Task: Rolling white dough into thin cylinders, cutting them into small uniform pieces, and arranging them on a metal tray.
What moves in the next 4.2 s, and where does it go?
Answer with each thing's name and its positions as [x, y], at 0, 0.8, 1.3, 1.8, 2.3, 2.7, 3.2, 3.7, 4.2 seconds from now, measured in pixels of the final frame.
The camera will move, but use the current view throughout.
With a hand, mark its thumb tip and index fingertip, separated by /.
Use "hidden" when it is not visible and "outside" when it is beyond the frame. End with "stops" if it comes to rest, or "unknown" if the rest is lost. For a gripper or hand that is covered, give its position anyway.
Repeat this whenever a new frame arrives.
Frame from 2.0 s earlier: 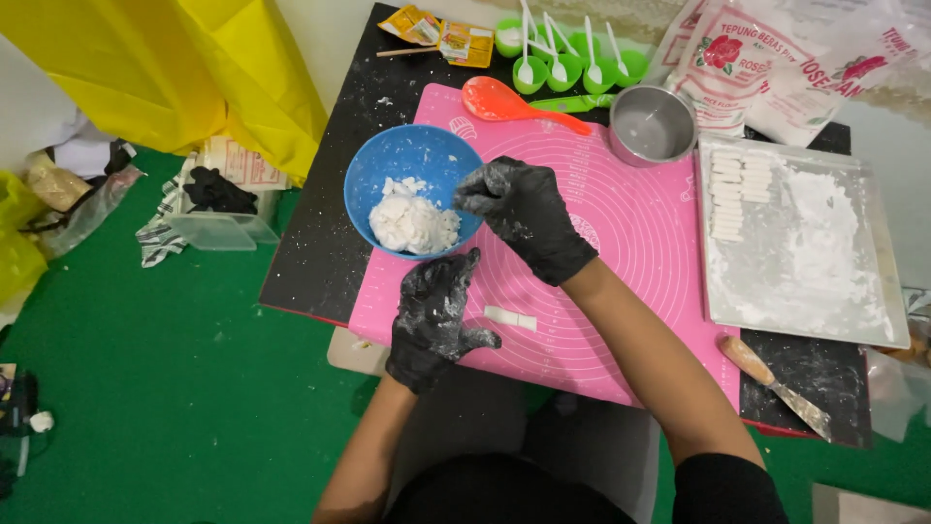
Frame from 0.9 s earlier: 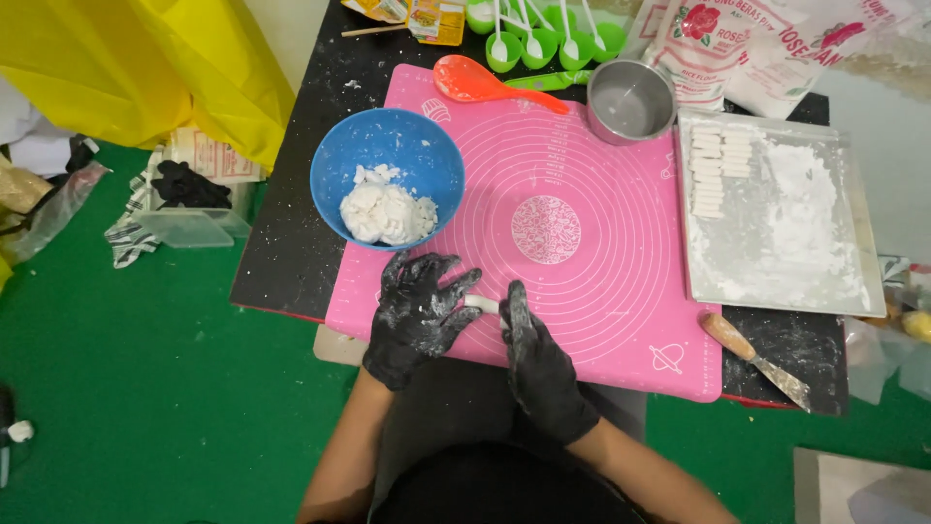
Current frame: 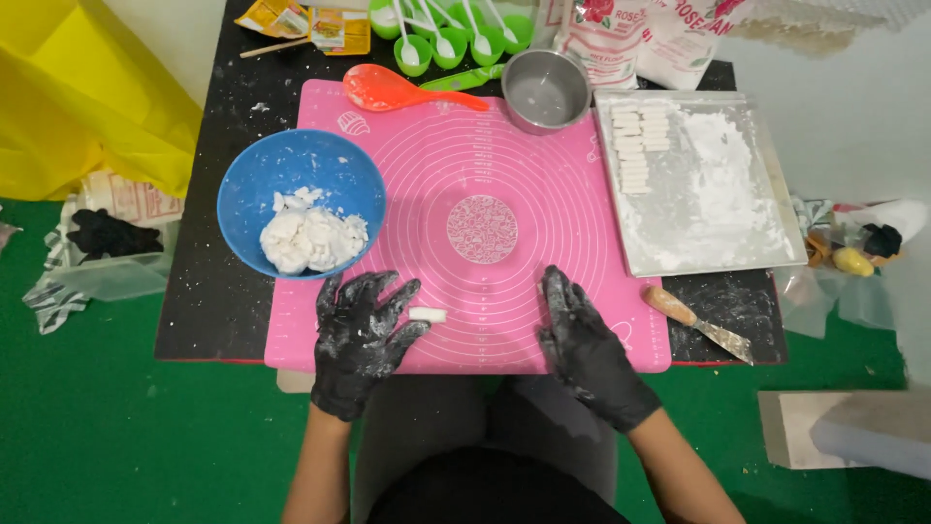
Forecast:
small white dough piece: hidden [545, 290] [550, 307] [550, 319] hidden hidden hidden hidden hidden
right hand: [538, 322]/[539, 279] [530, 329]/[541, 282] [553, 344]/[568, 296] [559, 361]/[559, 313] [545, 375]/[553, 313] [550, 354]/[547, 297] [525, 335]/[538, 276] [493, 326]/[521, 245] [499, 388]/[523, 298]

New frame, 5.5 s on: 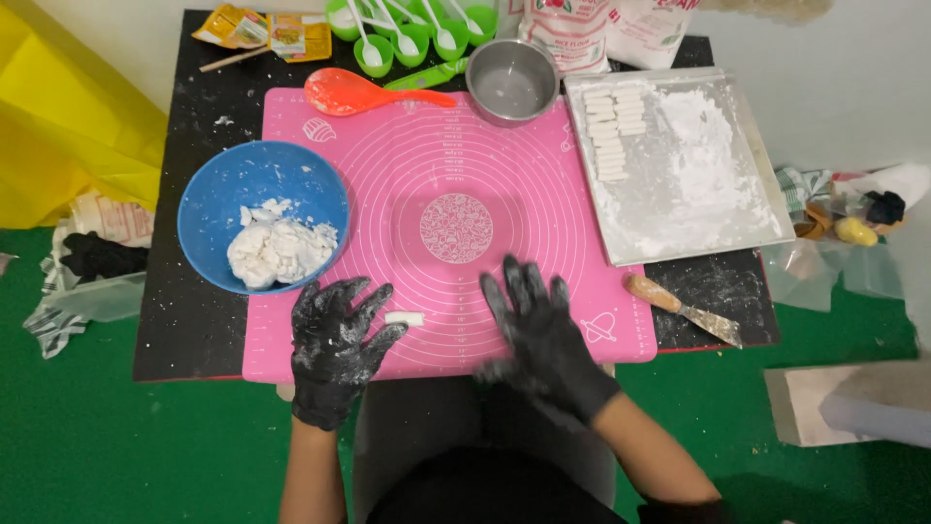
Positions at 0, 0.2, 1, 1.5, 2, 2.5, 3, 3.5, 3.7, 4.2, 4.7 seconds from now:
small white dough piece: hidden hidden [517, 249] [523, 270] [530, 294] [537, 318] [538, 320] [538, 320] [538, 320] [542, 332] [539, 340]
left hand: [402, 326]/[390, 287] [403, 327]/[391, 287] [403, 325]/[388, 285] [404, 323]/[389, 285] [405, 319]/[386, 285] [404, 319]/[387, 286] [400, 317]/[382, 278] [445, 314]/[443, 312] [495, 317]/[486, 298] [497, 316]/[488, 290] [501, 313]/[485, 287]
right hand: [480, 370]/[487, 279] [464, 318]/[481, 228] [513, 236]/[520, 164] [499, 400]/[514, 301] [495, 349]/[516, 268] [535, 405]/[550, 323] [647, 322]/[661, 308] [607, 303]/[607, 270] [535, 327]/[525, 285] [532, 340]/[525, 306] [539, 340]/[533, 317]

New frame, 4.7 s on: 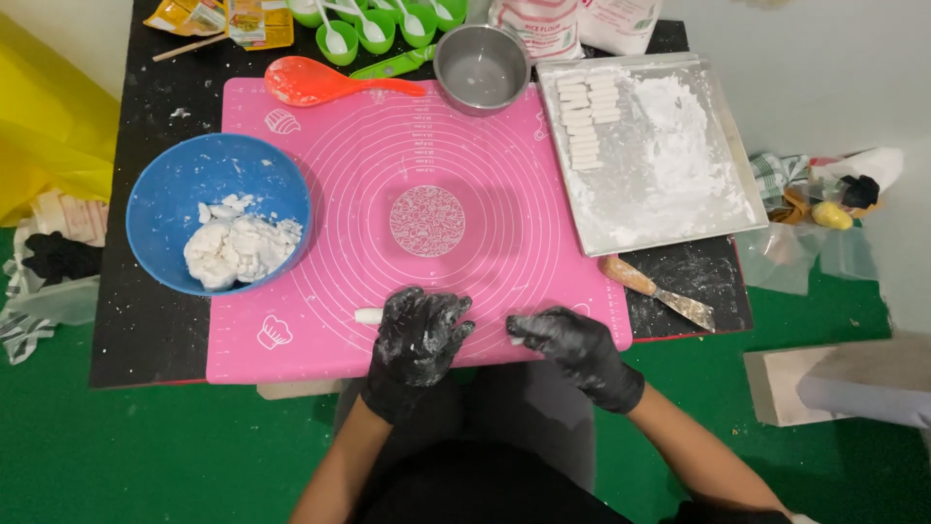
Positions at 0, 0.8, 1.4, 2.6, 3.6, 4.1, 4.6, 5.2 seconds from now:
small white dough piece: [516, 341] hidden hidden [617, 112] [608, 129] stops
left hand: [478, 314]/[461, 287] [485, 343]/[480, 312] [487, 343]/[477, 316] [499, 329]/[495, 311] [499, 330]/[496, 312] [499, 333]/[497, 316] [367, 327]/[362, 291] [379, 325]/[369, 306]
right hand: [518, 339]/[511, 316] [518, 359]/[521, 339] [506, 354]/[504, 327] [638, 116]/[627, 104] [616, 125]/[638, 102] [614, 128]/[636, 111] [558, 220]/[533, 200] [373, 328]/[383, 310]

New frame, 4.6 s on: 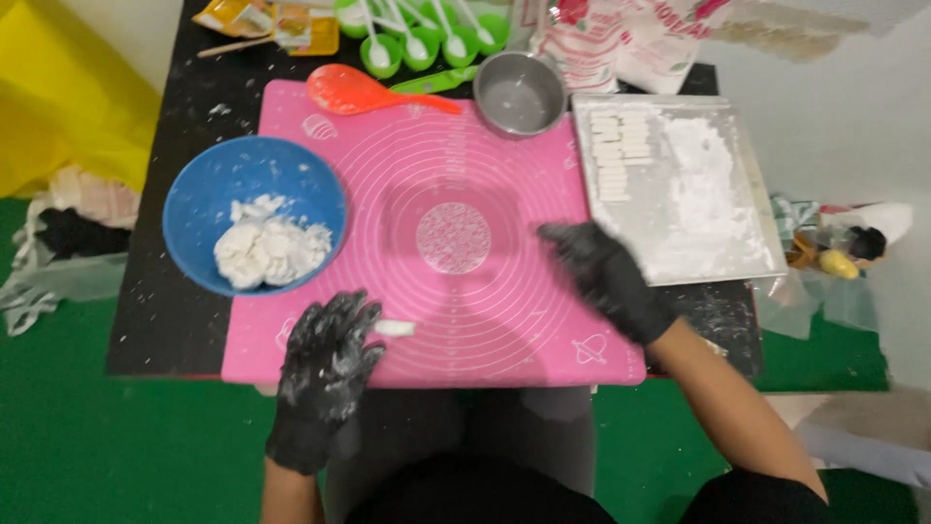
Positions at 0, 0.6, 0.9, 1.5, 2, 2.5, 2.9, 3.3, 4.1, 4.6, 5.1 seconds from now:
white dough cylinder: [394, 327] [384, 335] [418, 339] [469, 320] stops
small white dough piece: hidden hidden hidden [519, 310] [538, 310] [533, 312] hidden hidden hidden hidden [530, 345]
left hand: [382, 338]/[381, 302] [392, 336]/[384, 316] [419, 337]/[401, 308] [477, 317]/[467, 300] [479, 315]/[462, 306] [480, 318]/[465, 305] [465, 321]/[472, 308] [483, 314]/[462, 306] [476, 318]/[464, 306] [464, 322]/[469, 307] [464, 320]/[467, 309]
right hand: [579, 248]/[555, 226] [385, 338]/[397, 321] [426, 340]/[426, 324] [511, 304]/[521, 290] [528, 311]/[541, 271] [545, 322]/[533, 271] [531, 384]/[542, 334] [493, 347]/[523, 269] [485, 382]/[525, 290] [490, 321]/[527, 248] [493, 444]/[512, 360]

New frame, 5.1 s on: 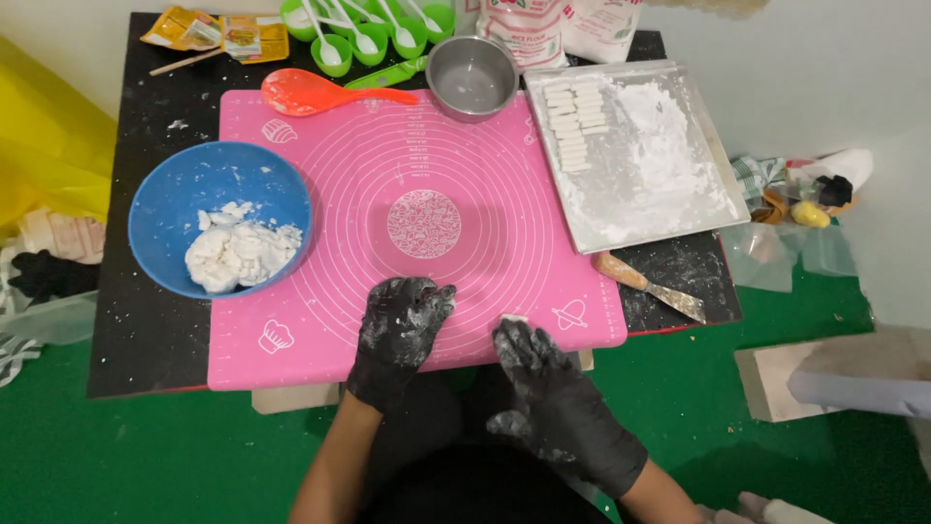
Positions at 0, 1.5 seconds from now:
small white dough piece: [514, 319] [514, 282]
right hand: [491, 421]/[497, 334] [515, 283]/[511, 228]

